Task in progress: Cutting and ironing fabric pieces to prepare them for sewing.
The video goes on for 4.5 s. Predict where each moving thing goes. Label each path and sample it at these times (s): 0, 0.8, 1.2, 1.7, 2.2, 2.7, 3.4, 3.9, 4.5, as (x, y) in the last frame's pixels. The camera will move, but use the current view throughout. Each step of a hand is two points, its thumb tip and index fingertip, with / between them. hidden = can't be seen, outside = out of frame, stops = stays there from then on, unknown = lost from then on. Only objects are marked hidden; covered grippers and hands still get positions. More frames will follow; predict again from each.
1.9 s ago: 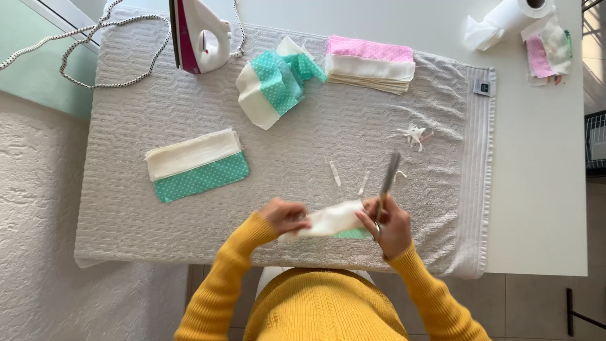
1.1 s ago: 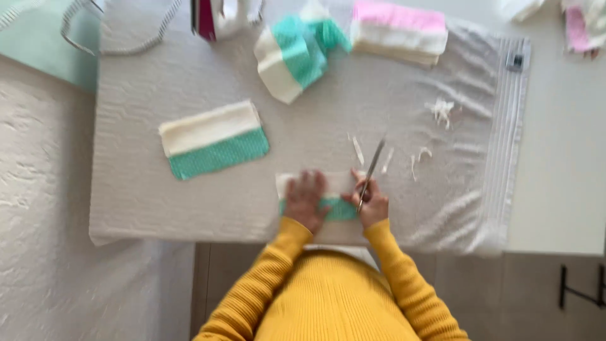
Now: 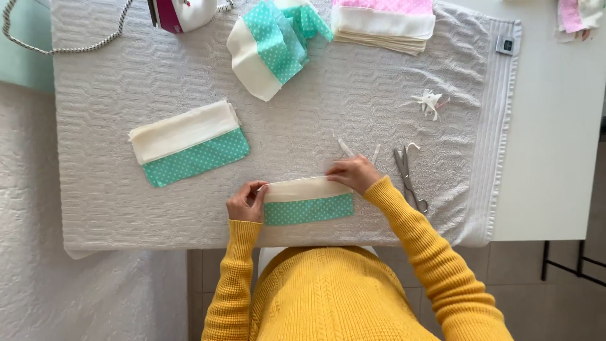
metal scissors: (408, 182) (408, 182) (408, 182) (408, 182) (408, 181) (418, 173) (330, 166) (349, 166) (321, 229)
teal and cream fabric piece: (308, 200) (309, 194) (317, 190) (312, 193) (312, 193) (312, 193) (308, 199) (287, 180) (298, 179)
left hand: (266, 186)/(264, 183) (262, 175)/(261, 178) (310, 195)/(303, 171) (258, 192)/(235, 173) (289, 192)/(283, 166) (262, 191)/(252, 177) (266, 183)/(260, 181) (239, 202)/(234, 201) (261, 222)/(258, 220)
right hand: (329, 180)/(327, 176) (344, 169)/(347, 167) (290, 220)/(287, 186) (342, 195)/(356, 167) (410, 210)/(422, 191) (422, 202)/(429, 184) (331, 175)/(333, 163) (335, 174)/(340, 170) (322, 251)/(325, 245)

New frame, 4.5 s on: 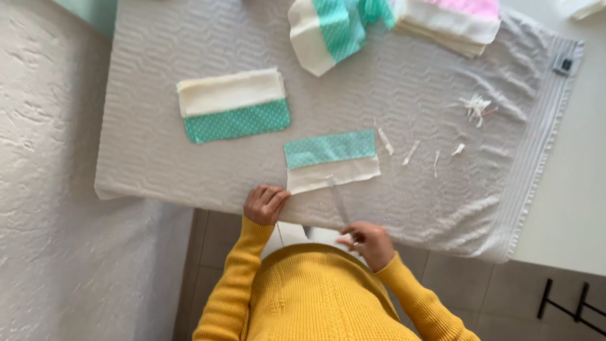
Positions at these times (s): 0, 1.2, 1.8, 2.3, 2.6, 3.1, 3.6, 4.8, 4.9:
metal scissors: (344, 216) (302, 221) (300, 217) (301, 216) (300, 212) (336, 214) (453, 172) (434, 178) (434, 178)
teal and cream fabric piece: (331, 161) (337, 165) (336, 164) (337, 166) (335, 166) (342, 164) (342, 164) (219, 104) (218, 101)
left hand: (288, 196)/(286, 193) (291, 203)/(289, 199) (291, 203)/(289, 200) (291, 205)/(289, 202) (290, 207)/(288, 203) (314, 182)/(310, 179) (380, 182)/(391, 174) (176, 89)/(177, 88) (180, 85)/(180, 87)
right hand: (342, 237)/(345, 232) (293, 242)/(296, 242) (293, 237)/(298, 243) (294, 235)/(297, 237) (293, 229)/(297, 236) (328, 241)/(327, 241) (444, 198)/(460, 177) (251, 70)/(256, 65) (253, 67)/(257, 65)

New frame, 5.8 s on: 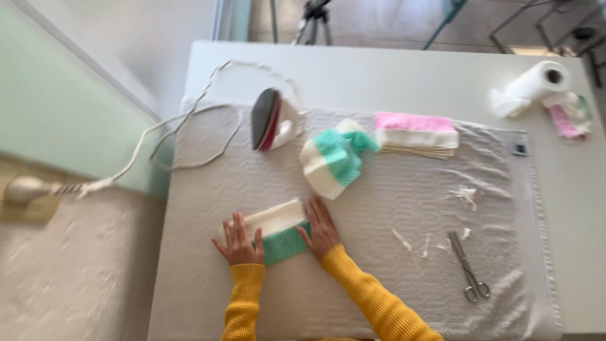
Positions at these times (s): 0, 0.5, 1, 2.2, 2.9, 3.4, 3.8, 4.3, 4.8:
metal scissors: (467, 268) (467, 268) (467, 268) (467, 268) (475, 260) (514, 272) (498, 266) (419, 250) (407, 246)
teal and cream fabric piece: hidden hidden hidden hidden (389, 97) outside (403, 270) (367, 268) (357, 276)
crumpled bunch of teal and cream fabric: (336, 157) (337, 150) (329, 145) (316, 144) (331, 147) (378, 159) (345, 152) stops
white fabric scrap strip: (401, 240) (394, 236) (424, 236) hidden hidden hidden hidden hidden hidden
left hand: (264, 229)/(246, 211) (338, 182)/(335, 159) (335, 180)/(334, 160) (327, 174)/(323, 160) (396, 80)/(392, 80) outside (390, 310)/(393, 311) (364, 247)/(357, 233) (373, 240)/(365, 238)
right hand: (298, 230)/(307, 202) (395, 234)/(404, 229) (428, 232)/(430, 230) (464, 244)/(474, 230) (467, 267)/(459, 268) (502, 291)/(489, 268) (487, 284)/(479, 276) (425, 268)/(423, 265) (416, 264)/(416, 260)

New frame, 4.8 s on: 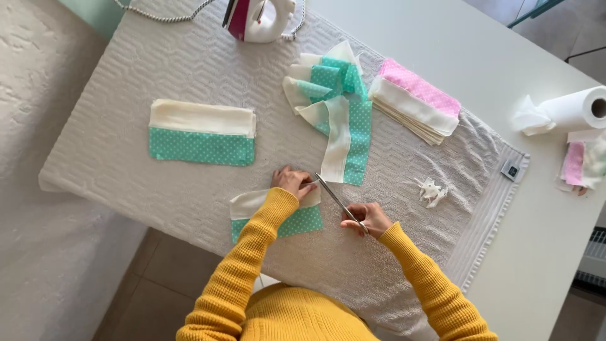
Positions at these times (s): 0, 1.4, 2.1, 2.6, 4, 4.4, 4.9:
metal scissors: (342, 206) (408, 221) (384, 255) (386, 256) (383, 249) (382, 246) (386, 241)
teal and cream fabric piece: (284, 214) (313, 226) (322, 231) stops
left hand: (315, 188)/(310, 184) (358, 221)/(359, 214) (375, 228)/(371, 220) (375, 229)/(370, 211) (372, 215)/(367, 212) (372, 217)/(368, 214) (377, 219)/(371, 216)
right hand: (342, 225)/(345, 223) (372, 227)/(383, 228) (371, 276)/(376, 271) (374, 274)/(377, 270) (370, 267)/(377, 263) (371, 266)/(379, 265) (376, 261)/(385, 258)

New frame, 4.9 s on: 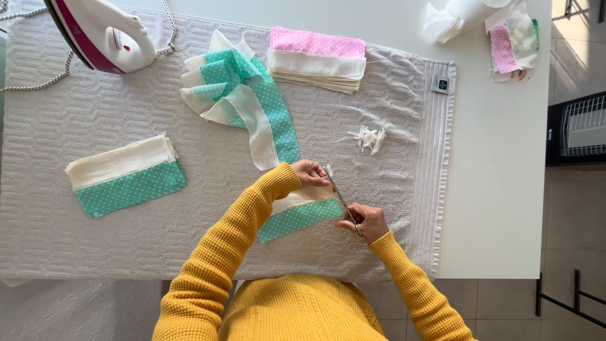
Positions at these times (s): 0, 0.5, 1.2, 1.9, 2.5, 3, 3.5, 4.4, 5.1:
metal scissors: (343, 202) (373, 172) (354, 168) (354, 168) (354, 168) (354, 168) (368, 171) (323, 199) (280, 197)
teal and cream fabric piece: (299, 208) (296, 203) (154, 181) (114, 168) (120, 171) stops
teal and cream fabric piece: (269, 128) (269, 128) (269, 128) (269, 128) (269, 128) (263, 119) (272, 104) (242, 214) (242, 225)
left hand: (327, 184)/(323, 182) (276, 193)/(277, 192) (105, 183)/(108, 177) (101, 167)/(95, 153) (165, 148)/(150, 134) (255, 124)/(246, 122) (267, 99)/(255, 77) (226, 207)/(230, 196) (246, 181)/(250, 177)
right hand: (337, 224)/(347, 218) (383, 199)/(384, 180) (169, 159)/(173, 155) (97, 174)/(82, 156) (291, 147)/(300, 134) (358, 130)/(371, 114) (377, 189)/(386, 182) (338, 212)/(325, 200) (286, 217)/(294, 211)

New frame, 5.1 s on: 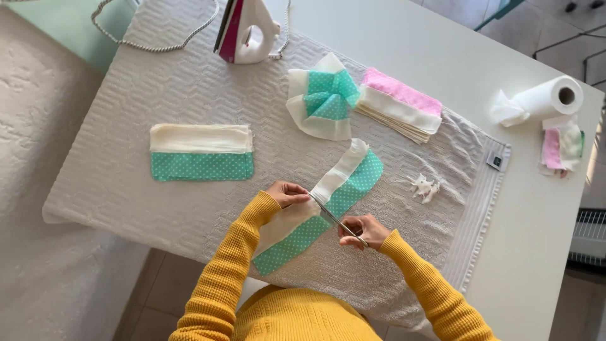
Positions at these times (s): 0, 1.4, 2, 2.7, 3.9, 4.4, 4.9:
metal scissors: (338, 223) (368, 262) (384, 278) (384, 265) (413, 241) stops
teal and cream fabric piece: (287, 237) (325, 244) (346, 252) (344, 248) (336, 244) (232, 171) (192, 149)
left hand: (308, 198)/(309, 195) (352, 228)/(347, 227) (375, 234)/(372, 238) (375, 234)/(370, 238) (350, 235)/(354, 232) (193, 159)/(198, 161) (149, 128)/(146, 130)
right hand: (341, 242)/(345, 239) (358, 284)/(365, 272) (372, 298)/(382, 293) (371, 286)/(378, 278) (367, 243)/(379, 221) (262, 147)/(271, 145) (223, 130)/(238, 125)

